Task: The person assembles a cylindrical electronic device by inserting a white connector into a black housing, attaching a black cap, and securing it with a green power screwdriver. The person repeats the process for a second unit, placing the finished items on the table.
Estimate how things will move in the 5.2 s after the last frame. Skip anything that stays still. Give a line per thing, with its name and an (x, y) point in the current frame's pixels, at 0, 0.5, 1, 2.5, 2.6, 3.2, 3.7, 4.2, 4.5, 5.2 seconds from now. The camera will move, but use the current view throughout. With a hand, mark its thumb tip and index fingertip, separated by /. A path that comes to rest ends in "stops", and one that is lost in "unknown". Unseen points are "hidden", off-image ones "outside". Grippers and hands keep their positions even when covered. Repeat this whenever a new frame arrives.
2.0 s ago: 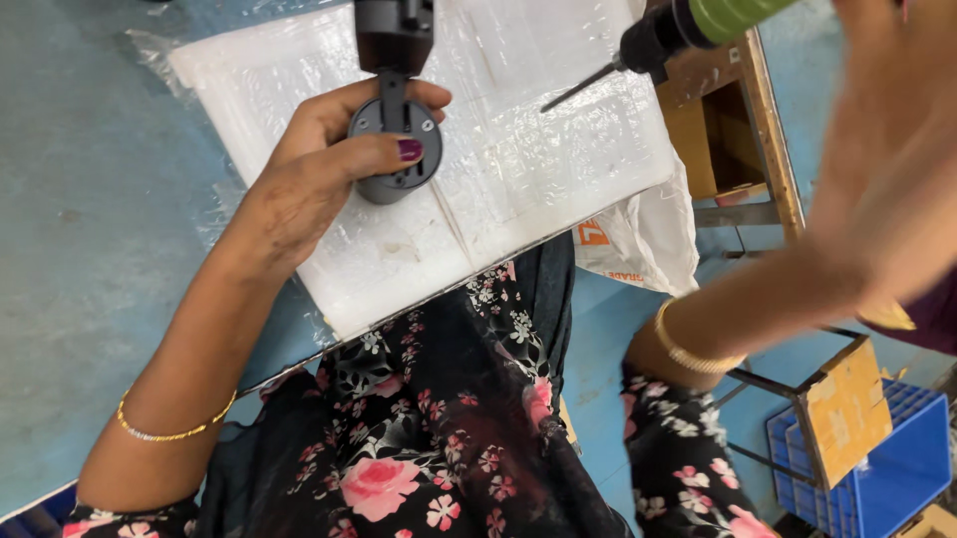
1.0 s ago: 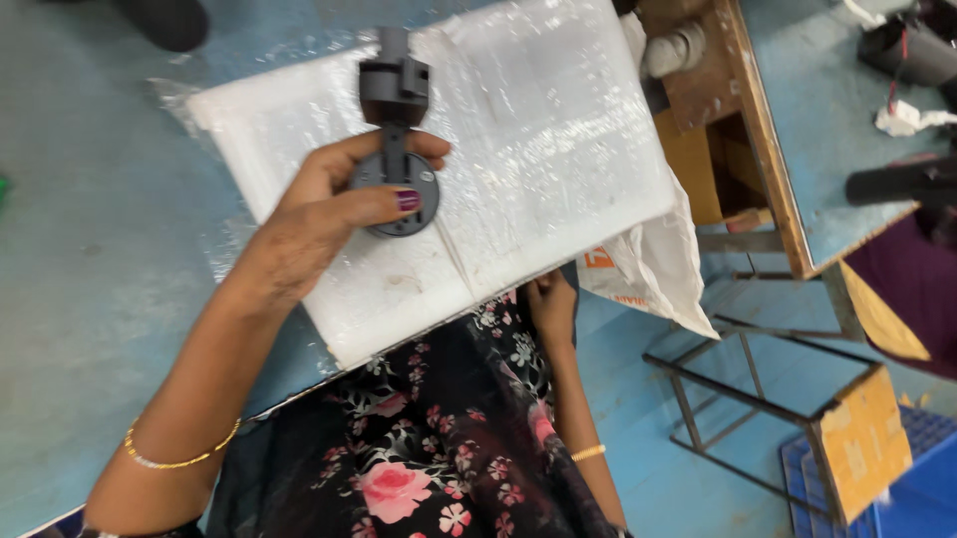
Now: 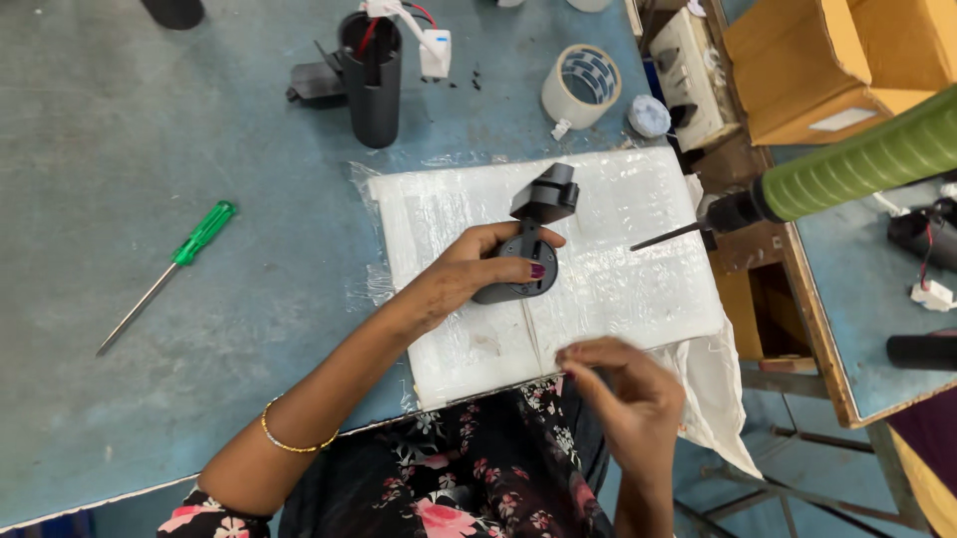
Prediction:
black cylindrical device with fitted cap and bracket: (523, 263) (537, 259) (545, 258) stops
green power screwdriver: (875, 161) (875, 161) (875, 161) (875, 161) (906, 78) (895, 340) (843, 317) (814, 290) (743, 266) (711, 301)
left hand: (535, 271)/(558, 247) (549, 265)/(572, 245) (557, 266)/(580, 244) (562, 264)/(583, 246) stops
right hand: (566, 369)/(569, 353) (542, 296)/(547, 284) (560, 304)/(557, 285) unknown

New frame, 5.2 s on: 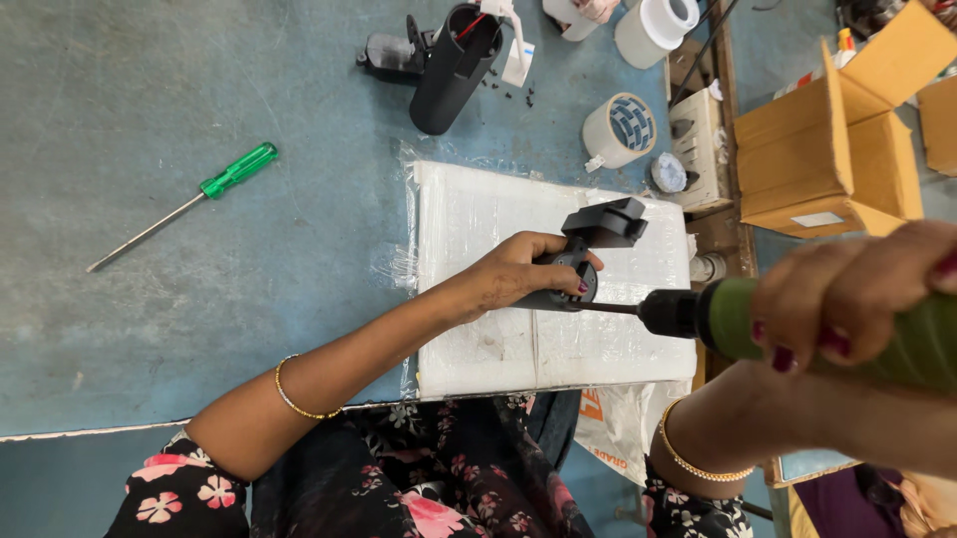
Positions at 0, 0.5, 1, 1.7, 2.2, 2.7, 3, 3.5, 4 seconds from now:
green power screwdriver: (845, 329) (932, 274) (898, 260) (865, 280) outside (943, 227) (913, 222) (930, 229) outside
left hand: (580, 285)/(597, 271) (579, 280)/(594, 269) (585, 279)/(599, 266) (564, 323)/(569, 274) (566, 323)/(575, 282) (568, 322)/(573, 280) (570, 321)/(576, 280) (562, 325)/(567, 285) (545, 315)/(552, 277)
right hand: outside/(906, 306) outside outside (950, 237)/(914, 264) outside outside (942, 187)/outside (899, 212)/(936, 143) outside

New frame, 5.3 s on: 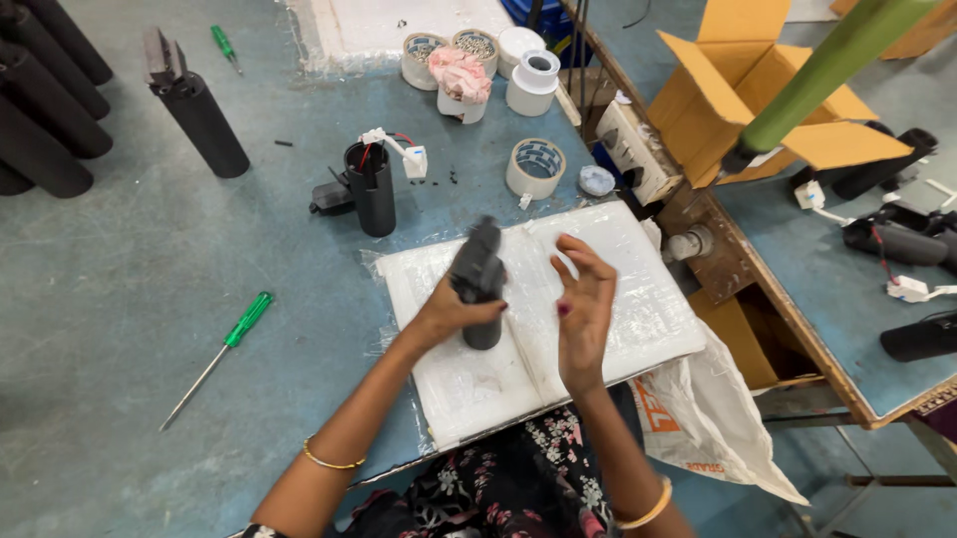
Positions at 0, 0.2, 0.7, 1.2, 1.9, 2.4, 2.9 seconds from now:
black cylindrical device with fitted cap and bracket: (478, 290) (456, 274) (467, 296) (473, 294) (264, 176) (204, 209) outside
left hand: (510, 303)/(501, 252) (470, 271)/(470, 237) (420, 288)/(484, 254) (443, 291)/(505, 251) (329, 170)/(250, 92) (106, 112)/(173, 117) outside
right hand: (549, 305)/(566, 266) (540, 302)/(548, 287) (468, 360)/(491, 300) (469, 358)/(496, 300) (508, 312)/(501, 297) (507, 311)/(500, 306) (516, 303)/(508, 297)

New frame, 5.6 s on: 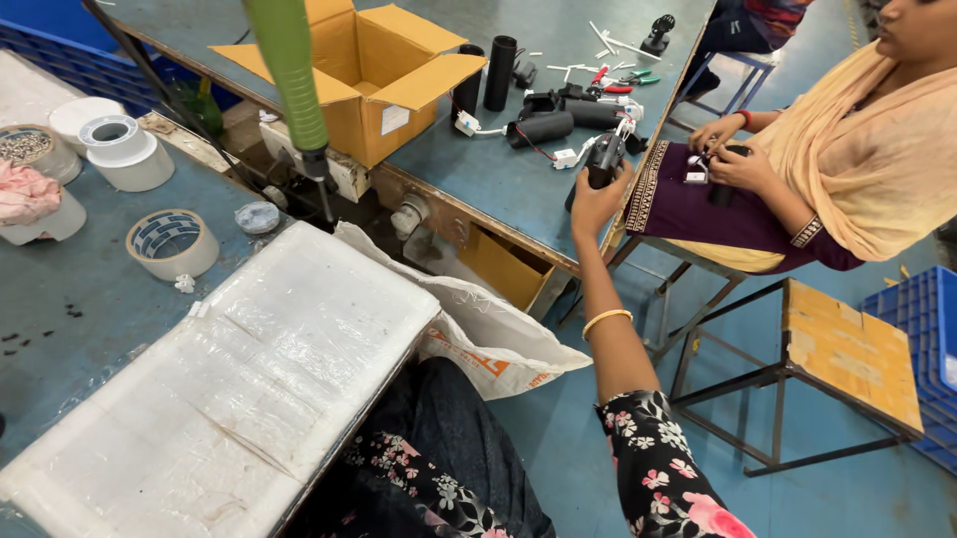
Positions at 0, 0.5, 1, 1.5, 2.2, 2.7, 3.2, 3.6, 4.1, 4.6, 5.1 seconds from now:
open black cylindrical housing with wires: (592, 179) (545, 201) (271, 463) (203, 448) (154, 487) (140, 498) (160, 493) (170, 483) (194, 464) (178, 481) (174, 485)
black cap with mounting bracket: (607, 155) (593, 184) (266, 418) (220, 326) (519, 216) (400, 263) (269, 345) (255, 337) stops
white connector block with wires: hidden (533, 170) (367, 292) (156, 448) (300, 321) (297, 355) hidden hidden hidden hidden hidden
right hand: (582, 142)/(636, 125) (549, 205)/(569, 170) (307, 465)/(249, 399) (278, 353)/(252, 313) (540, 248)/(522, 211) (426, 289)/(417, 275) (291, 348)/(283, 310) (174, 430)/(145, 418) (204, 416)/(190, 401) (213, 402)/(208, 394) (225, 426)/(217, 409)

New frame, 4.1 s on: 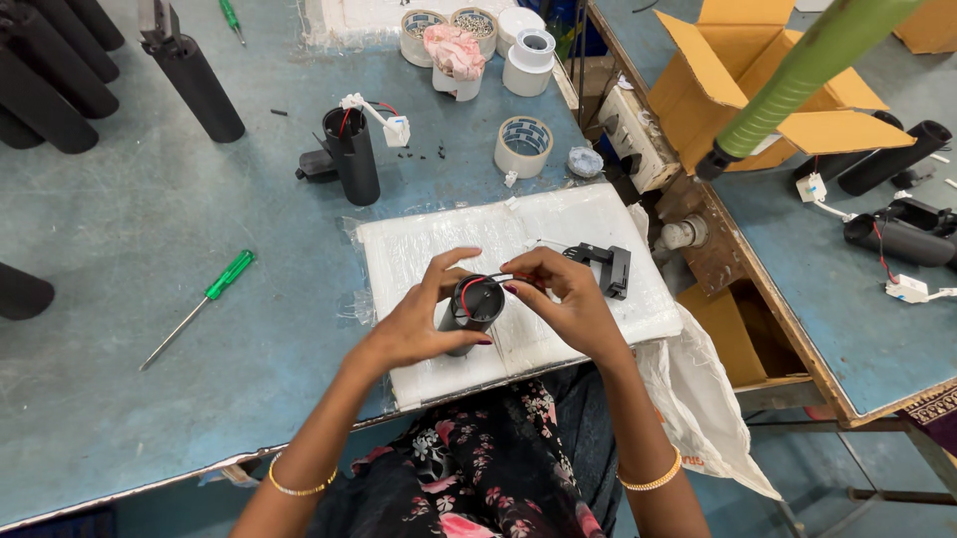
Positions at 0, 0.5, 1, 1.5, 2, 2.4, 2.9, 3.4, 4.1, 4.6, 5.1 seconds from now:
white connector block with wires: hidden hidden hidden hidden hidden hidden hidden hidden (517, 285) (489, 289) (492, 289)
left hand: (486, 350)/(472, 253) (486, 346)/(453, 275) (485, 342)/(472, 285) (480, 327)/(460, 276) (496, 336)/(481, 282) (503, 336)/(451, 271) (494, 340)/(443, 290) (493, 346)/(464, 294) (479, 339)/(459, 296) (484, 342)/(458, 293) (487, 338)/(454, 277)
right hand: (508, 289)/(505, 271) (526, 285)/(525, 277) (520, 307)/(520, 291) (535, 333)/(532, 313) (502, 367)/(508, 357) (461, 296)/(465, 305) (465, 298)/(476, 296) (469, 278)/(485, 278) (512, 304)/(507, 264) (496, 298)/(482, 271) (493, 300)/(484, 269)

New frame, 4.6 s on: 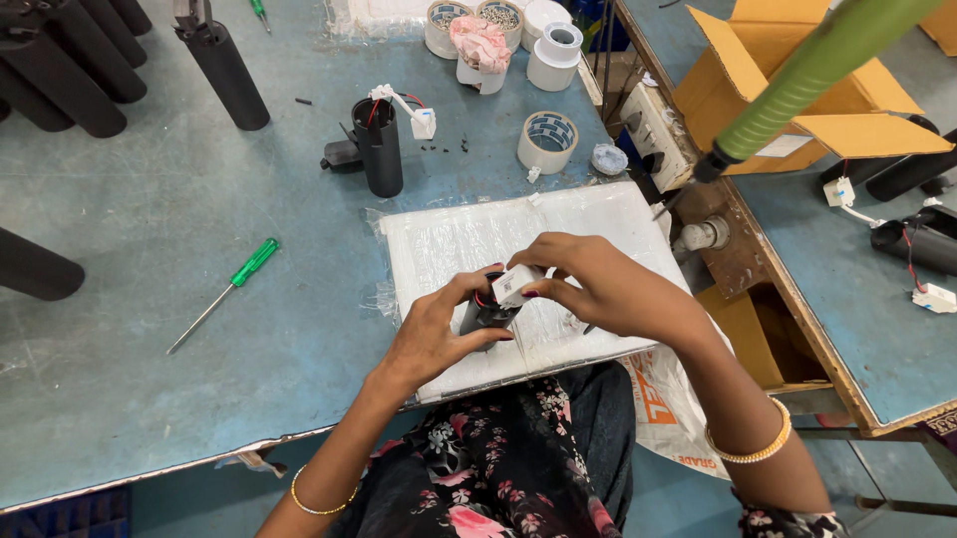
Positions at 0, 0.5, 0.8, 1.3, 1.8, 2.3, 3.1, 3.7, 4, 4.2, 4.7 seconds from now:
black cap with mounting bracket: (617, 320) (617, 320) (617, 320) (617, 320) (617, 320) (617, 320) (617, 320) (617, 320) (617, 320) (592, 297) (633, 295)
white connector block with wires: (513, 285) (516, 285) (514, 288) (514, 292) (514, 292) (520, 292) (514, 300) (497, 306) (500, 308) (504, 304) (504, 316)
left hand: (508, 338)/(483, 289) (511, 334)/(480, 272) (494, 332)/(475, 281) (462, 297)/(470, 294) (461, 289)/(455, 284) (469, 291)/(469, 285) (499, 327)/(501, 264) (498, 334)/(500, 296) (493, 336)/(498, 301) (499, 334)/(497, 301) (501, 344)/(486, 318)
right hand: (525, 296)/(511, 268) (521, 297)/(513, 266) (517, 302)/(509, 269) (519, 305)/(509, 275) (518, 304)/(507, 275) (524, 305)/(516, 274) (523, 313)/(507, 278) (517, 319)/(500, 302) (619, 270)/(612, 257) (602, 304)/(614, 291) (668, 294)/(662, 272)

